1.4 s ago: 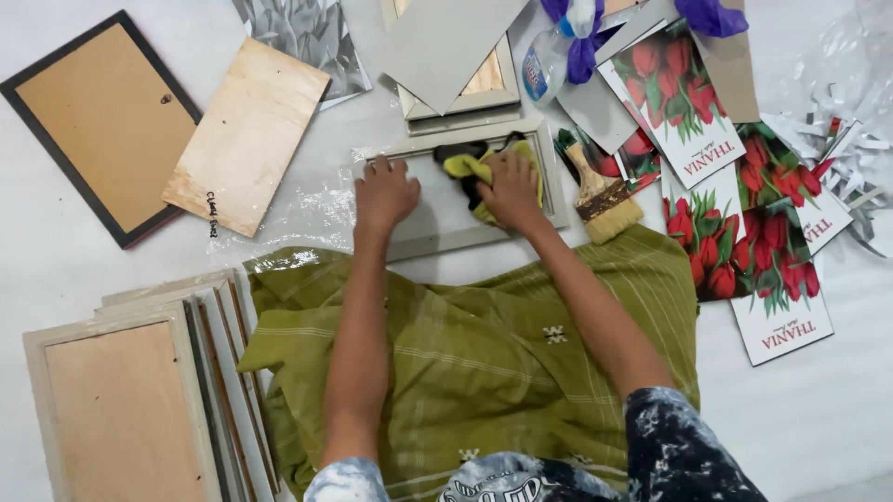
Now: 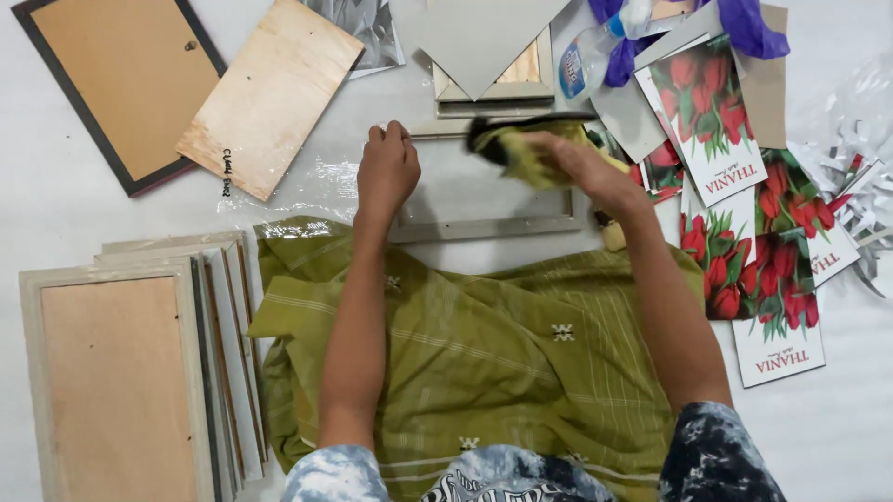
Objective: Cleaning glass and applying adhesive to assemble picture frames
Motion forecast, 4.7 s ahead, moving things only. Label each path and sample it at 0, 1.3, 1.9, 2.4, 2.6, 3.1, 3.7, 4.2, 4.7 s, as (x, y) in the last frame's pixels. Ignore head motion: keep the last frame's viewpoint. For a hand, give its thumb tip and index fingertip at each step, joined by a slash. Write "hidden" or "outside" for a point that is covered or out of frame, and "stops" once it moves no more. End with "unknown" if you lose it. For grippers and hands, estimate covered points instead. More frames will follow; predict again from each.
yellow-green cloth with black trim: (527, 151) (456, 174) (463, 178) (478, 178) (453, 184) (503, 183) (515, 189) (515, 181) (458, 173)
left hand: (406, 145)/(406, 145) (470, 201)/(474, 167) (483, 195)/(486, 163) (506, 199)/(494, 161) (478, 206)/(451, 164) (529, 210)/(534, 176) (524, 218)/(536, 204) (542, 213)/(517, 165) (486, 195)/(437, 154)
right hand: (554, 139)/(519, 130) (590, 180)/(612, 166) (606, 173)/(612, 157) (601, 175)/(609, 158) (604, 173)/(611, 158) (601, 175)/(610, 161) stops

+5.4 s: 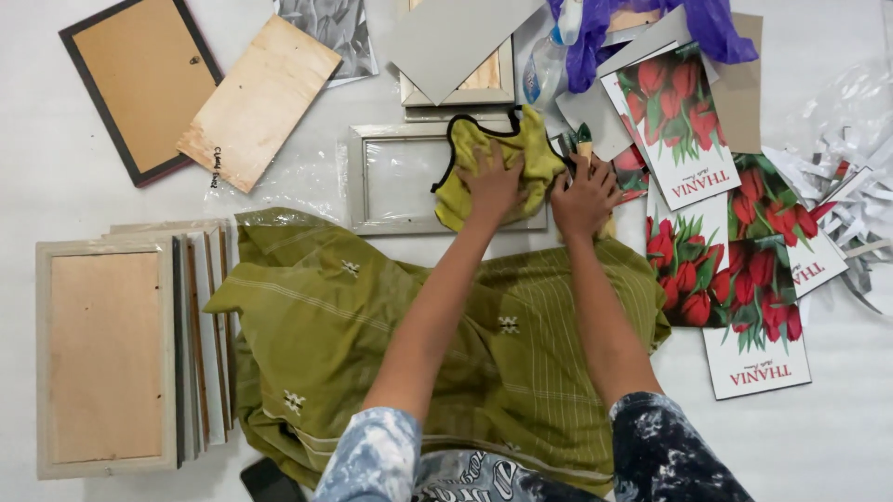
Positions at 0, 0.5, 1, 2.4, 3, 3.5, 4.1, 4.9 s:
yellow-green cloth with black trim: (498, 169) (432, 174) (478, 172) (503, 171) (447, 177) (465, 172) (425, 173) (510, 189)
left hand: (522, 199)/(520, 157) (458, 207)/(420, 154) (503, 198)/(484, 152) (518, 175)/(520, 147) (465, 211)/(441, 151) (479, 179)/(461, 137) (440, 180)/(410, 162) (490, 184)/(497, 167)

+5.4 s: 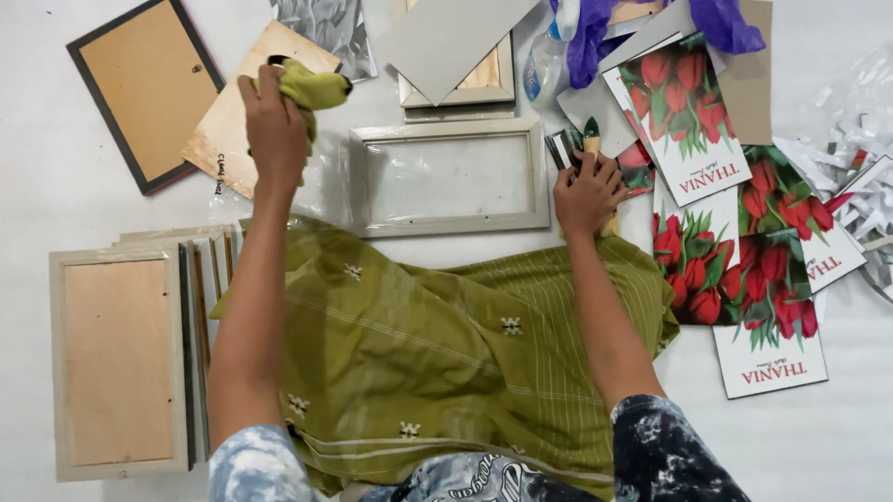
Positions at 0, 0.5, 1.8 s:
yellow-green cloth with black trim: (304, 100) (295, 144) (297, 149)
left hand: (282, 96)/(284, 73) (341, 153)/(318, 145) (417, 152)/(417, 154)
right hand: (572, 171)/(585, 159) (575, 172)/(582, 164) (475, 196)/(494, 172)

